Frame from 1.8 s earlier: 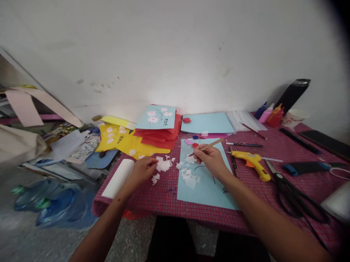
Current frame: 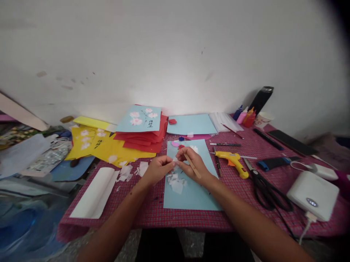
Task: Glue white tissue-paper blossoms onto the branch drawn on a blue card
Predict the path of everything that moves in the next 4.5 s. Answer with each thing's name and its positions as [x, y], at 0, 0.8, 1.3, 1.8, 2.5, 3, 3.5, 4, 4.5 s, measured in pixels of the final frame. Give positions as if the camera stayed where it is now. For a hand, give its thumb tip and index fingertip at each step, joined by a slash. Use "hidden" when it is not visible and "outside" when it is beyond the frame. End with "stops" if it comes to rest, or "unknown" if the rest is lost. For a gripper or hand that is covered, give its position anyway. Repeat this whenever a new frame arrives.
wooden-handled brush: [192, 165] [194, 160] [191, 153] [165, 155] [206, 147] [198, 152] [198, 149] [195, 150] [198, 151]
small white tissue-paper piece: [175, 161] [175, 162] [173, 149] [154, 155] [180, 157] [178, 157] [179, 156] [180, 158] [180, 159]
right hand: [177, 162]/[178, 158] [181, 157]/[183, 155] [176, 149]/[178, 147] [153, 152]/[148, 145] [192, 149]/[189, 150] [185, 153]/[186, 155] [186, 152]/[186, 153] [184, 154]/[184, 155] [186, 157]/[185, 155]

